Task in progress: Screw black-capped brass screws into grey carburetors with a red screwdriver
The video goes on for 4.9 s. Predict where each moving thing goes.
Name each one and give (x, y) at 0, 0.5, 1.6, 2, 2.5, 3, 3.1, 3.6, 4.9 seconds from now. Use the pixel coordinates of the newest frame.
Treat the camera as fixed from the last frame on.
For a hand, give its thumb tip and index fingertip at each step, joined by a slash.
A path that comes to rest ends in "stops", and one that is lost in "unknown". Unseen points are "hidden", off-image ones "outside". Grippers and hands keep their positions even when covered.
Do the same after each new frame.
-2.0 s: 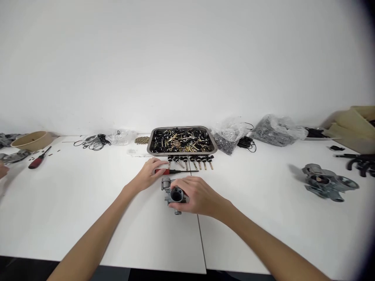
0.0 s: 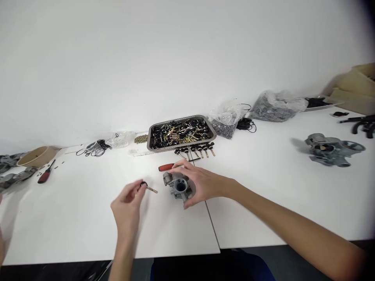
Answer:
black-capped brass screw: (147, 187) (157, 189) (170, 194) stops
red-handled screwdriver: (175, 165) (175, 165) (175, 165) (175, 165) (175, 165) (175, 165) (175, 165) (175, 165) (112, 152)
left hand: (146, 182)/(140, 178) (157, 188)/(152, 186) (166, 193)/(170, 190) (167, 194)/(166, 189) (166, 193)/(166, 189) (167, 192)/(166, 189) (167, 192)/(166, 189) (157, 166)/(156, 165) (106, 148)/(107, 152)
right hand: (185, 209)/(168, 173) (186, 209)/(168, 174) (181, 211)/(170, 174) (181, 211)/(168, 174) (181, 211)/(168, 173) (181, 211)/(169, 173) (180, 211)/(169, 173) (180, 198)/(172, 172) (189, 162)/(181, 160)

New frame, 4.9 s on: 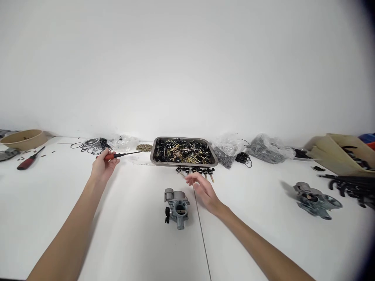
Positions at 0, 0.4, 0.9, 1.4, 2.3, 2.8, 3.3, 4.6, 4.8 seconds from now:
small brass disc: hidden hidden hidden hidden (188, 148) (181, 178) (184, 197) (180, 206) (180, 206)
right hand: (194, 183)/(185, 179) (189, 187)/(183, 183) (192, 178)/(188, 175) (185, 157)/(186, 156) (188, 150)/(188, 149) (188, 178)/(179, 177) (187, 192)/(182, 199) (181, 208)/(175, 202) (180, 207)/(179, 203)

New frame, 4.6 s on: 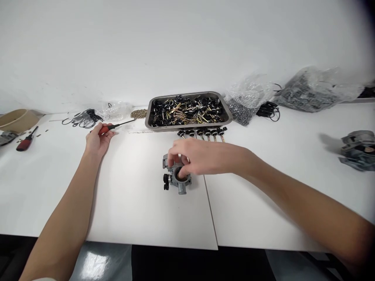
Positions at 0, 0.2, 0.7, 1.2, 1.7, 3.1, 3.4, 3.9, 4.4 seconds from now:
red-handled screwdriver: (111, 127) (110, 128) (110, 128) (111, 127) (111, 127) (104, 124) (101, 120) (121, 125) (134, 132)
left hand: (102, 123)/(105, 127) (102, 123)/(105, 127) (102, 123)/(105, 127) (102, 124)/(106, 127) (102, 124)/(105, 127) (93, 117)/(97, 122) (89, 112)/(93, 118) (109, 113)/(114, 121) (126, 118)/(132, 127)
right hand: (180, 176)/(174, 170) (180, 175)/(179, 171) (180, 173)/(178, 169) (188, 170)/(193, 175) (188, 166)/(192, 172) (184, 171)/(179, 168) (184, 171)/(179, 168) (170, 141)/(172, 138) (169, 144)/(172, 144)

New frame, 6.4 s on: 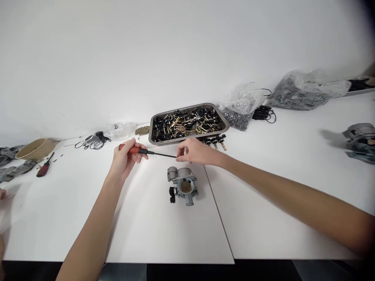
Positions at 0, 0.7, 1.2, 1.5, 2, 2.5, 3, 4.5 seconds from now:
red-handled screwdriver: (142, 151) (129, 122) (135, 138) (139, 150) (163, 157) (166, 158) (174, 159) (183, 167)
left hand: (136, 139)/(140, 147) (129, 85)/(131, 113) unknown
right hand: (178, 161)/(181, 161) (176, 166)/(183, 162) (197, 203)/(168, 188) (192, 200)/(170, 193) (192, 202)/(169, 192) (192, 203)/(170, 191) (192, 203)/(170, 190) (185, 184)/(179, 182)

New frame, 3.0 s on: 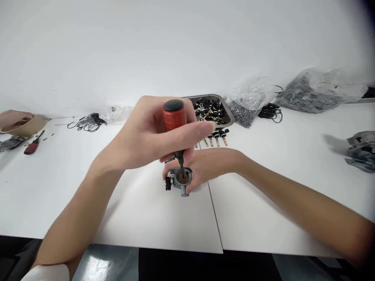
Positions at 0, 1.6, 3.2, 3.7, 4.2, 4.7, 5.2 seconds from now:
red-handled screwdriver: (178, 144) (190, 153) hidden (184, 147) (184, 150) (191, 156) (185, 150)
left hand: (211, 124)/(197, 147) (209, 136)/(217, 91) unknown
right hand: (188, 194)/(166, 179) (183, 175)/(177, 172) stops

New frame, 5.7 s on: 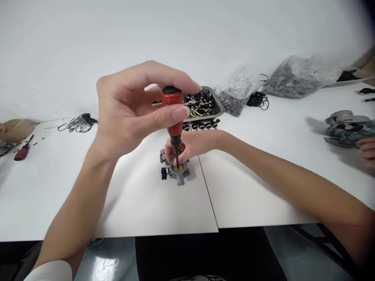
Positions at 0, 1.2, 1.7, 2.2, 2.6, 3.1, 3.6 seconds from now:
red-handled screwdriver: (175, 135) (163, 134) (166, 139) (166, 131) (165, 131) (168, 130) (168, 136)
left hand: (192, 116)/(201, 86) (190, 124)/(191, 100) (177, 118)/(196, 82) (173, 108)/(185, 85) (181, 94)/(188, 94) (193, 54)/(151, 114) (189, 70)/(146, 115)

